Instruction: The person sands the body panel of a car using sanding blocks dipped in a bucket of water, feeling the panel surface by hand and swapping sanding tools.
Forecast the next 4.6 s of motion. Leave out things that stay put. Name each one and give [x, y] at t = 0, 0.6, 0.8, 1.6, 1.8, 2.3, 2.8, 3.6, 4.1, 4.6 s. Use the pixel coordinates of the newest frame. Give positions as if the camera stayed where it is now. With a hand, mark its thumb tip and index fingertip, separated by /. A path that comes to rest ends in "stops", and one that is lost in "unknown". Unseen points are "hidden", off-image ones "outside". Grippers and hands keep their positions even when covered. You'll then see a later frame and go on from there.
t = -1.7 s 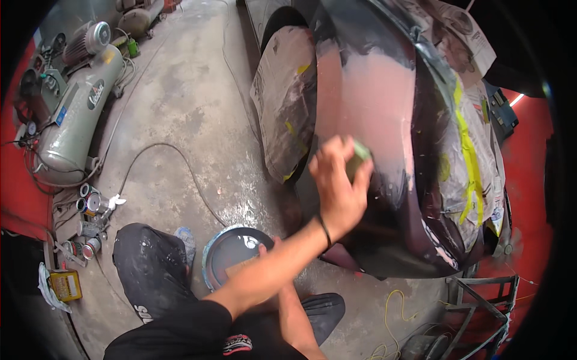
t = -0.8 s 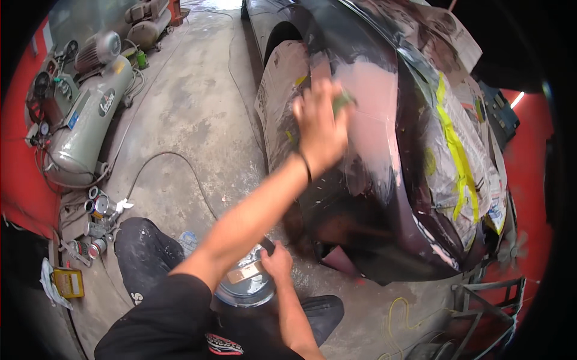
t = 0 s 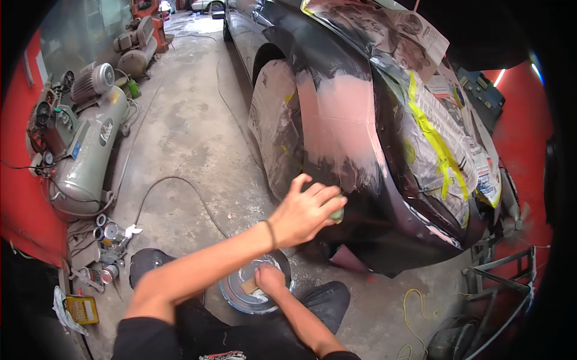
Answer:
green sanding block: [336, 213] hidden hidden hidden hidden [282, 173] [322, 156] [321, 148] [323, 136] [313, 86]
left hand: [333, 222]/[346, 201] [281, 231]/[287, 212] [295, 234]/[303, 222] [271, 231]/[277, 221] [271, 220]/[273, 204] [294, 182]/[285, 162] [332, 150]/[314, 141] [330, 143]/[313, 130] [332, 129]/[315, 116] [320, 93]/[306, 83]
right hand: [260, 269]/[265, 266] [338, 187]/[343, 178] [342, 157]/[352, 120] [316, 214]/[318, 183] [275, 249]/[279, 246] [276, 260]/[283, 263] [353, 149]/[345, 134] [355, 154]/[344, 135] [351, 149]/[339, 131] [348, 141]/[334, 123]

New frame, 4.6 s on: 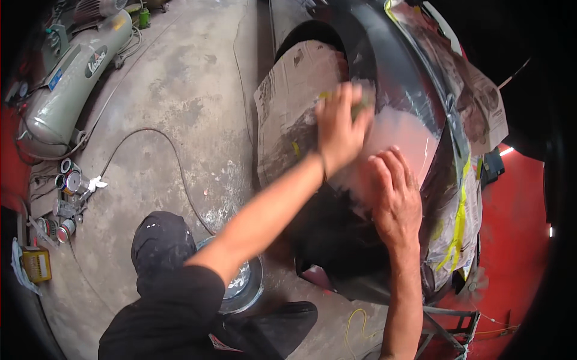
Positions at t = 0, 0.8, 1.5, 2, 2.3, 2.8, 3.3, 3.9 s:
green sanding block: [362, 101] [315, 169] [248, 226] [244, 234] [247, 262] [247, 264] [247, 267] [258, 259]
dark gray sandpaper piece: hidden [322, 165] [253, 220] [249, 227] [255, 259] [247, 264] [239, 269] hidden
left hand: [367, 113]/[357, 94] [320, 170]/[310, 155] [245, 205]/[254, 209] [249, 214]/[265, 220] [256, 249]/[261, 254] [221, 268]/[223, 265] [247, 259]/[245, 273] [242, 264]/[248, 263]
right hand: [379, 184]/[374, 159] [376, 176]/[374, 154] [379, 195]/[380, 175] [309, 215]/[322, 202] [247, 260]/[264, 264] [217, 272]/[233, 273] [226, 266]/[258, 268] [251, 262]/[271, 258]

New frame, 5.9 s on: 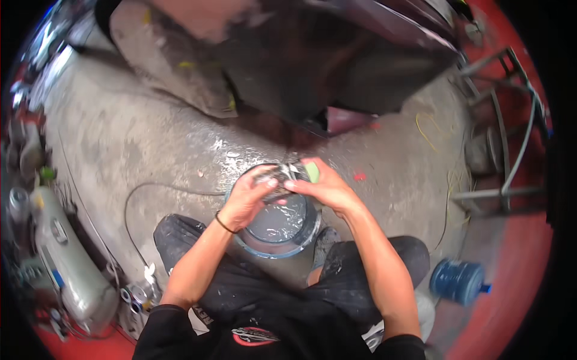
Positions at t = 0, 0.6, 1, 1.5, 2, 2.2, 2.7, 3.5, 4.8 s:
green sanding block: [310, 172] [289, 186] [274, 175] [285, 167] [279, 161] [270, 160] [263, 159] [283, 184] outside
dark gray sandpaper piece: [279, 180] [271, 176] [255, 164] [265, 165] [261, 162] [259, 161] [253, 167] hidden hidden
left hand: [265, 181]/[269, 168] [244, 168]/[267, 158] [235, 157]/[267, 149] [256, 155]/[278, 146] [248, 159]/[266, 144] [252, 161]/[263, 145] [238, 161]/[255, 146] [269, 171]/[269, 169] [266, 160]/[258, 164]
right hand: [279, 179]/[294, 162] [276, 180]/[276, 157] [267, 183]/[277, 150] [276, 161]/[285, 138] [271, 161]/[281, 133] [265, 164]/[274, 136] [259, 163]/[268, 145] [283, 191]/[289, 184] outside

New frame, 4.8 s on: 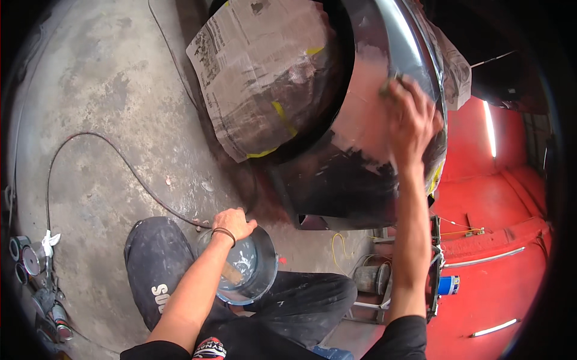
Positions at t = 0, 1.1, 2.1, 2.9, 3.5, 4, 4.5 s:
green sanding block: [389, 89] [420, 105] [416, 112] [429, 105] [422, 91] [403, 107] [375, 192]
dark gray sandpaper piece: hidden [430, 104] hidden [438, 104] hidden hidden [377, 188]
left hand: [253, 222]/[237, 218] [250, 221]/[235, 217] [248, 223]/[234, 216] [250, 222]/[235, 217] [249, 222]/[233, 218] [247, 222]/[232, 215] [252, 209]/[244, 199]
right hand: [394, 106]/[389, 90] [409, 111]/[424, 101] [406, 114]/[424, 107] [417, 109]/[433, 100] [413, 101]/[426, 87] [399, 117]/[414, 102] [387, 192]/[383, 178]

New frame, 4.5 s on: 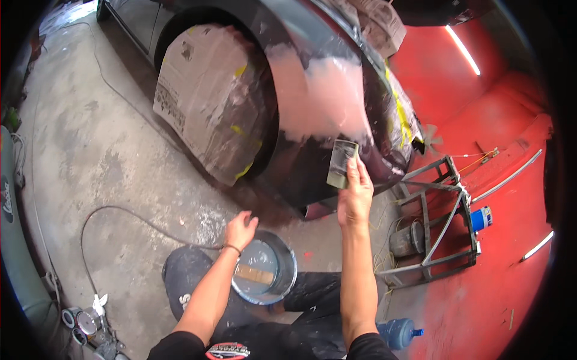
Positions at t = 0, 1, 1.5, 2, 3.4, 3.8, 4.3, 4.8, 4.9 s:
green sanding block: [342, 164] [332, 135] [325, 118] [341, 83] [363, 136] [357, 130] [356, 136] [350, 98] [350, 118]
dark gray sandpaper piece: [343, 159] [331, 137] [324, 124] [342, 89] [365, 143] [362, 141] [358, 139] [351, 103] [351, 124]
left hand: [257, 217]/[250, 212] [240, 271]/[236, 260] [325, 135]/[330, 106] [335, 92]/[352, 73] [358, 142]/[367, 122] [354, 135]/[362, 115] [353, 137]/[361, 120] [347, 111]/[357, 92] [347, 116]/[357, 99]
right hand: [352, 159]/[346, 149] [282, 236]/[284, 229] [258, 243]/[251, 234] [255, 245]/[250, 235] [259, 245]/[253, 234] [256, 247]/[249, 236] stops

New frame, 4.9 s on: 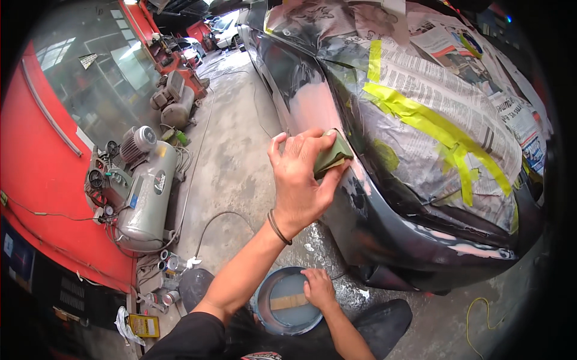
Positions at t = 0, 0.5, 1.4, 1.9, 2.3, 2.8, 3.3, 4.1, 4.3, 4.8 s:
green sanding block: [332, 154] [315, 113] [310, 99] [316, 101] [305, 80] [302, 75] [321, 110] [319, 88] [343, 147] [329, 100]
dark gray sandpaper piece: [337, 162] [321, 117] [316, 102] [323, 104] [312, 82] [309, 77] [327, 116] [323, 94] [348, 155] [336, 105]
left hand: [339, 152]/[328, 125] [329, 126]/[317, 100] [327, 114]/[314, 91] [326, 109]/[312, 85] [322, 96]/[309, 74] [320, 90]/[305, 69] [325, 107]/[315, 84] [327, 108]/[319, 84] [341, 148]/[335, 122] [336, 118]/[326, 97]

